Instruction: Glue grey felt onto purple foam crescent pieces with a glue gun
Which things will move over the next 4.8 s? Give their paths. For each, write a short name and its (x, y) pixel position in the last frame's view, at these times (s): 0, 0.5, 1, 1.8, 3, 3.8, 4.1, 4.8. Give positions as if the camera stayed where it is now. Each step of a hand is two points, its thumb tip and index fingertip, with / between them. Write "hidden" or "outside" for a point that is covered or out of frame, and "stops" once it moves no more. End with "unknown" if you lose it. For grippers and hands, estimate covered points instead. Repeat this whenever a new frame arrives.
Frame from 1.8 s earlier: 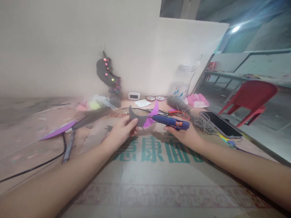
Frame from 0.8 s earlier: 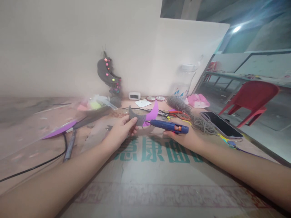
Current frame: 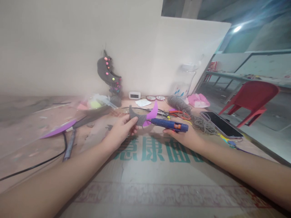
blue hot glue gun: (168, 124) (170, 117) (160, 107) (151, 98) stops
purple and grey foam crescent: (143, 121) (143, 121) (147, 123) (145, 120) (147, 119) (147, 131) (150, 131) (154, 131)
left hand: (140, 118)/(137, 124) (141, 119)/(139, 124) (142, 120)/(139, 127) (141, 119)/(138, 125) (142, 123)/(140, 128) (143, 125)/(142, 118) (143, 126)/(145, 126) (149, 135)/(147, 129)
right hand: (164, 130)/(167, 127) (167, 122)/(168, 119) unknown

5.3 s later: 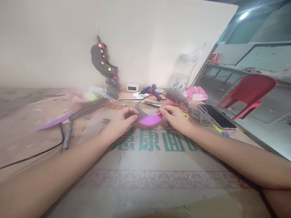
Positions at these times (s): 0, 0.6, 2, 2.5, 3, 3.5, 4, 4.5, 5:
purple and grey foam crescent: (145, 118) (145, 120) (152, 122) (152, 124) (151, 125) stops
right hand: (160, 110)/(158, 114) (162, 107)/(160, 110) (154, 115)/(155, 123) (152, 120)/(154, 123) (153, 120)/(153, 124) (152, 122)/(154, 125) (151, 124)/(155, 127) (150, 127)/(152, 127) (151, 125)/(156, 126)

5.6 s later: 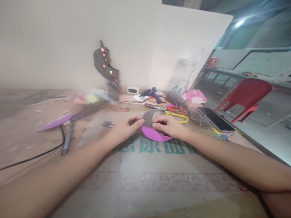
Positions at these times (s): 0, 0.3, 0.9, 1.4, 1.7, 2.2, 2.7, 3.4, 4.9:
left hand: (145, 121)/(143, 127) (144, 120)/(140, 127) (142, 121)/(142, 110) (143, 125)/(146, 120) (143, 125)/(146, 120) (143, 123)/(145, 122) (145, 124)/(143, 115) (140, 120)/(142, 123) (145, 122)/(143, 127)

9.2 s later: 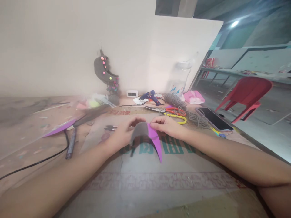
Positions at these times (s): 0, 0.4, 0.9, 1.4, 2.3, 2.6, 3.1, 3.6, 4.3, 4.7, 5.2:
blue hot glue gun: (149, 96) (149, 96) (149, 96) (148, 95) (167, 118) (162, 127) (160, 129) (160, 129) (159, 130) (160, 128) (160, 126)
purple and grey foam crescent: (148, 130) (146, 127) (147, 126) (147, 125) (144, 124) stops
left hand: (143, 129)/(145, 123) (141, 120)/(140, 125) (139, 118)/(137, 125) (139, 118)/(138, 124) (137, 117)/(135, 122) stops
right hand: (150, 126)/(152, 130) (150, 123)/(152, 128) (161, 105)/(158, 103) (150, 102)/(152, 99) (164, 124)/(167, 124) (160, 134)/(163, 132) (159, 137)/(165, 133) (159, 138)/(164, 133) (158, 138)/(165, 133) (159, 136)/(165, 133) (160, 134)/(167, 131)

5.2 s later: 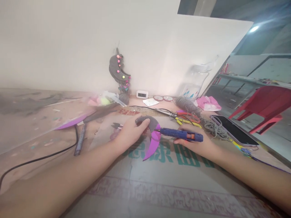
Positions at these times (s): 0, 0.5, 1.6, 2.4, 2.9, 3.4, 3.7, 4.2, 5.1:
blue hot glue gun: (180, 134) (181, 132) (184, 128) (183, 91) (163, 95) (164, 98) stops
purple and grey foam crescent: (155, 130) (156, 130) (156, 129) (157, 131) (157, 131) (157, 130) (156, 127) (157, 132) (158, 136)
left hand: (149, 120)/(147, 126) (149, 120)/(147, 126) (149, 120)/(147, 126) (149, 121)/(148, 127) (150, 121)/(149, 126) (150, 120)/(148, 127) (149, 118)/(147, 123) (151, 123)/(149, 128) (153, 125)/(149, 132)
right hand: (173, 141)/(180, 139) (173, 138)/(181, 137) (175, 134)/(178, 130) (180, 101)/(176, 105) (162, 100)/(163, 102) unknown

